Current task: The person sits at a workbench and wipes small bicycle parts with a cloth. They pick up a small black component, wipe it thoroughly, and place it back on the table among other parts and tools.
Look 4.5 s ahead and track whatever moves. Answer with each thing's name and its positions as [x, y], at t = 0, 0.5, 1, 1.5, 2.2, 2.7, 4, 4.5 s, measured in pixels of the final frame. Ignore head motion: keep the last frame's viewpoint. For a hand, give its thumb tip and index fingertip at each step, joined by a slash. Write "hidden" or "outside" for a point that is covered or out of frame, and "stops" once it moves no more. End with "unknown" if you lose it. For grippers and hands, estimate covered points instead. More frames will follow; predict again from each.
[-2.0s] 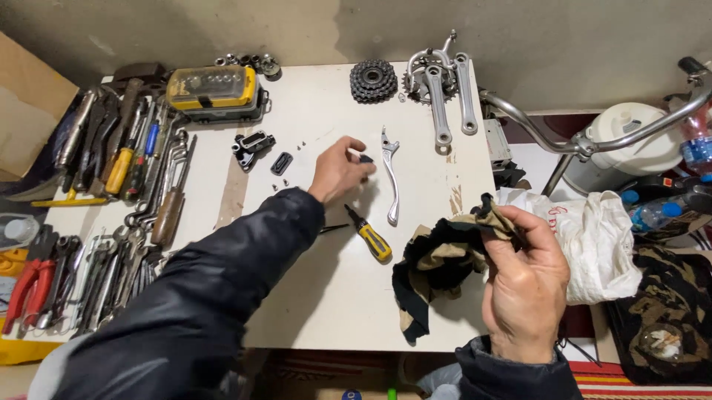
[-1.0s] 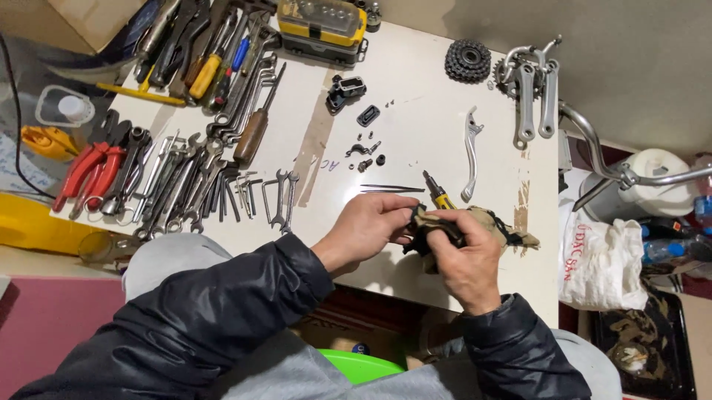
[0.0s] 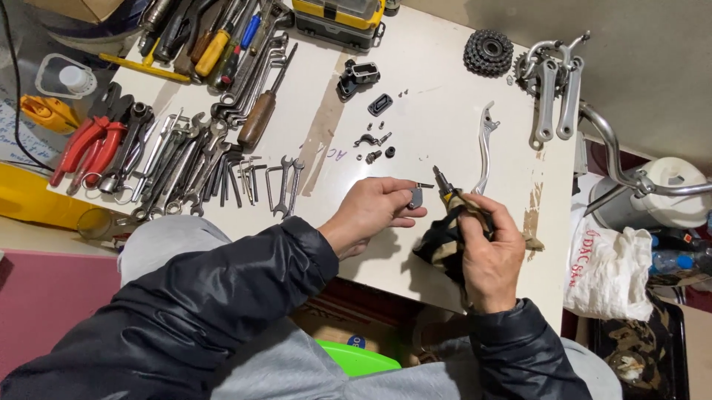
camouflage cloth: [454, 239] [446, 238] [414, 242] stops
small black cover plate: [415, 197] [406, 193] [409, 198] [408, 201] [408, 195] [394, 180] [404, 194] [409, 194]
tiny screw: hidden hidden hidden hidden [409, 210] hidden hidden [409, 106]
left hand: [408, 192]/[413, 188] [409, 195]/[406, 183] [413, 199]/[406, 195] [409, 200]/[406, 196] [407, 191]/[404, 185] [386, 173]/[388, 173] [397, 183]/[407, 184] [403, 184]/[410, 188]
right hand: [467, 215]/[469, 192] [446, 224]/[441, 190] [410, 211]/[415, 209] [408, 216]/[409, 216] [415, 211]/[416, 208] [432, 155]/[436, 155] [412, 107]/[415, 109] [427, 117]/[433, 121]

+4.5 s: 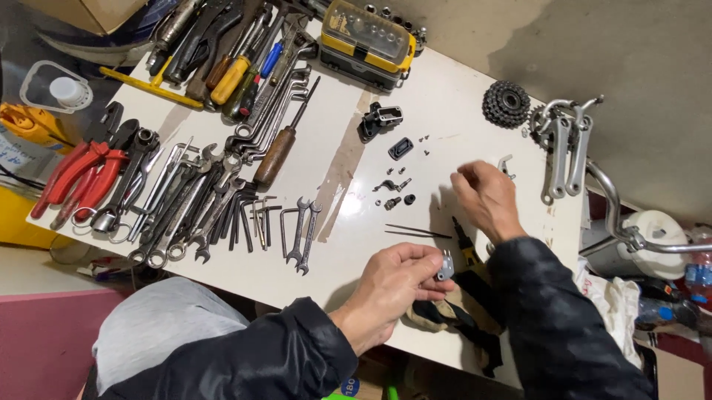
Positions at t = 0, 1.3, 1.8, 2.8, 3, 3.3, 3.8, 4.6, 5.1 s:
camouflage cloth: [454, 314] [464, 301] [491, 302] [465, 312] [469, 312] [460, 311] [462, 314] [464, 311] [469, 310]
small black cover plate: [444, 267] hidden [464, 261] [459, 271] [458, 273] [457, 276] hidden hidden hidden
left hand: [440, 257]/[443, 258] [476, 279]/[471, 268] [461, 261]/[455, 243] [462, 276]/[460, 269] [463, 274]/[463, 267] [455, 273]/[456, 264] [456, 274]/[457, 267] [461, 285]/[466, 277] [466, 285]/[465, 276]
right hand: [455, 174]/[457, 176] [484, 283]/[482, 268] [504, 279]/[507, 273] [481, 283]/[488, 269] [492, 273]/[496, 262] [470, 291]/[476, 275] [469, 288]/[478, 277] [481, 271]/[475, 265] [479, 281]/[482, 272]

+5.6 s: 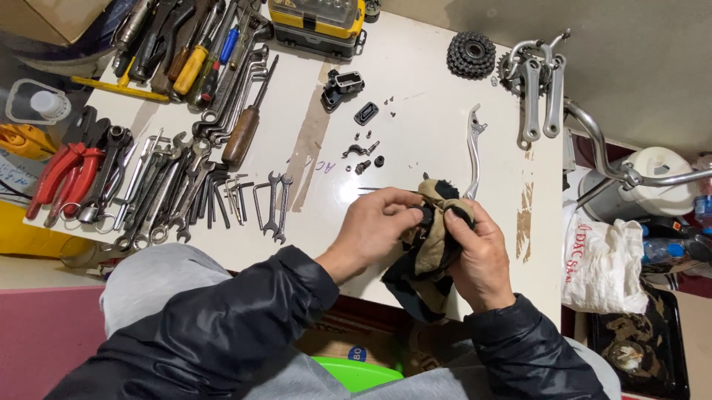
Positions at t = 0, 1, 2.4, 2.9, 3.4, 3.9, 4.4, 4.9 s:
camouflage cloth: [429, 250] [425, 255] [426, 255] [428, 256] [429, 250] [436, 248] [426, 267] [433, 260]
left hand: [416, 212]/[416, 200] [422, 212]/[422, 215] [419, 215]/[418, 217] [420, 213]/[418, 219] [422, 215]/[417, 198] [417, 211]/[415, 197] [427, 221]/[434, 212] [431, 214]/[437, 204]
right hand: [449, 212]/[443, 205] [445, 199]/[432, 205] [437, 220]/[436, 217] [430, 215]/[430, 191] [436, 210]/[430, 192] [463, 204]/[447, 205] [438, 216]/[450, 238] [448, 210]/[437, 209]

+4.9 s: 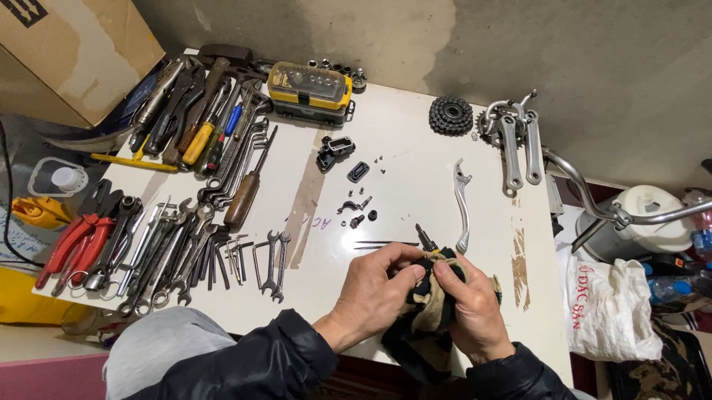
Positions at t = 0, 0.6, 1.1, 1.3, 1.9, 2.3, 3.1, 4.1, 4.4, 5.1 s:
camouflage cloth: [427, 313] [427, 314] [425, 296] [423, 302] [417, 307] [431, 308] [402, 312] [420, 310] [402, 319] [407, 305]
small black cover plate: hidden [421, 280] [411, 254] [408, 254] [413, 255] [416, 256] hidden [397, 239] [403, 246] [400, 245]
left hand: [420, 267]/[425, 257] [417, 270]/[416, 265] [404, 251]/[403, 247] [405, 256]/[403, 244] [411, 264]/[407, 260] [411, 255]/[409, 253] [399, 253]/[404, 241] [397, 243]/[397, 227] [401, 248]/[404, 235] [394, 246]/[397, 229]
right hand: [437, 263]/[427, 261] [431, 271]/[421, 248] [439, 268]/[437, 240] [434, 269]/[435, 251] [418, 277]/[419, 261] [455, 267]/[456, 256] [403, 258]/[405, 250] [444, 241]/[449, 222] [405, 269]/[411, 239] [419, 251]/[420, 240]

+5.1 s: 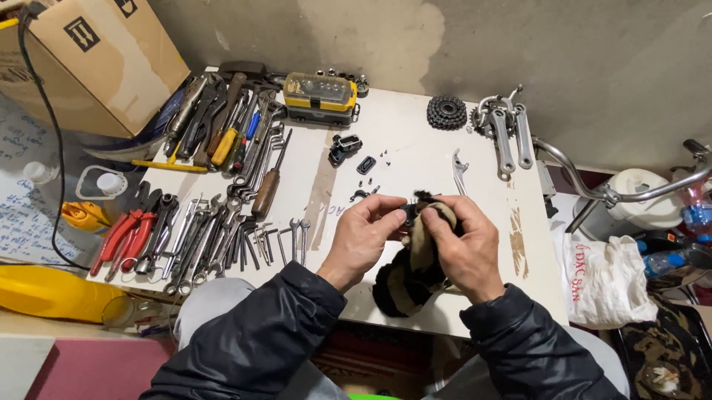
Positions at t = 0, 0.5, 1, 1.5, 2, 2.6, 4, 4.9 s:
camouflage cloth: [416, 258] [415, 266] [407, 273] [409, 271] [407, 273] [416, 264] [416, 271] [416, 274]
left hand: [402, 213]/[404, 201] [398, 211]/[400, 205] [409, 218]/[411, 210] [412, 223]/[412, 217] [416, 224]/[415, 216] [396, 218]/[402, 213] [411, 232]/[415, 227] [413, 234]/[414, 228]
right hand: [423, 212]/[424, 203] [408, 234]/[413, 210] [414, 231]/[412, 223] [424, 222]/[423, 213] [422, 226]/[419, 217] [423, 217]/[428, 203] [425, 219]/[425, 208] [426, 218]/[425, 211]

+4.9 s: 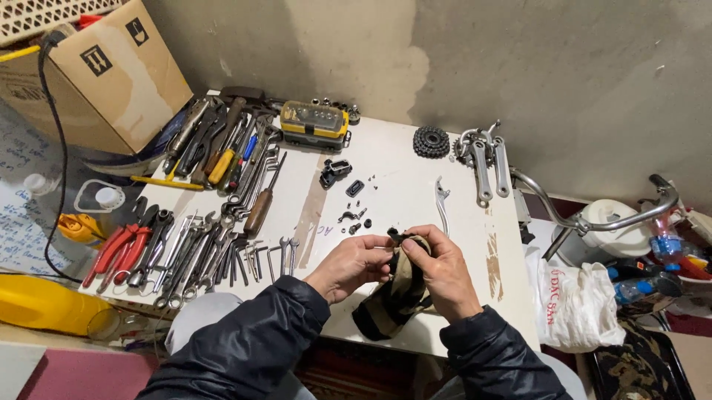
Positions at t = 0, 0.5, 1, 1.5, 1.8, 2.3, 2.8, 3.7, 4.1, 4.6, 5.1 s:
camouflage cloth: [394, 291] [397, 287] [395, 284] [397, 285] [403, 278] [396, 280] [396, 281] [386, 281] [392, 283] [405, 275] [393, 280]
left hand: [393, 254]/[396, 248] [393, 249]/[403, 236] [398, 249]/[404, 241] [403, 251]/[404, 246] [395, 233]/[403, 226] [391, 235]/[388, 231] [391, 241]/[396, 241] [393, 240]/[397, 240] [396, 248]/[401, 237] [391, 234]/[397, 226] [399, 237]/[403, 231]
right hand: [405, 239]/[404, 233] [407, 241]/[404, 234] [408, 239]/[405, 231] [409, 237]/[406, 232] [428, 225]/[429, 218] [407, 234]/[406, 226] [408, 233]/[403, 233] [395, 238]/[395, 223] [400, 250]/[404, 230] [431, 225]/[432, 220] [403, 239]/[405, 230]

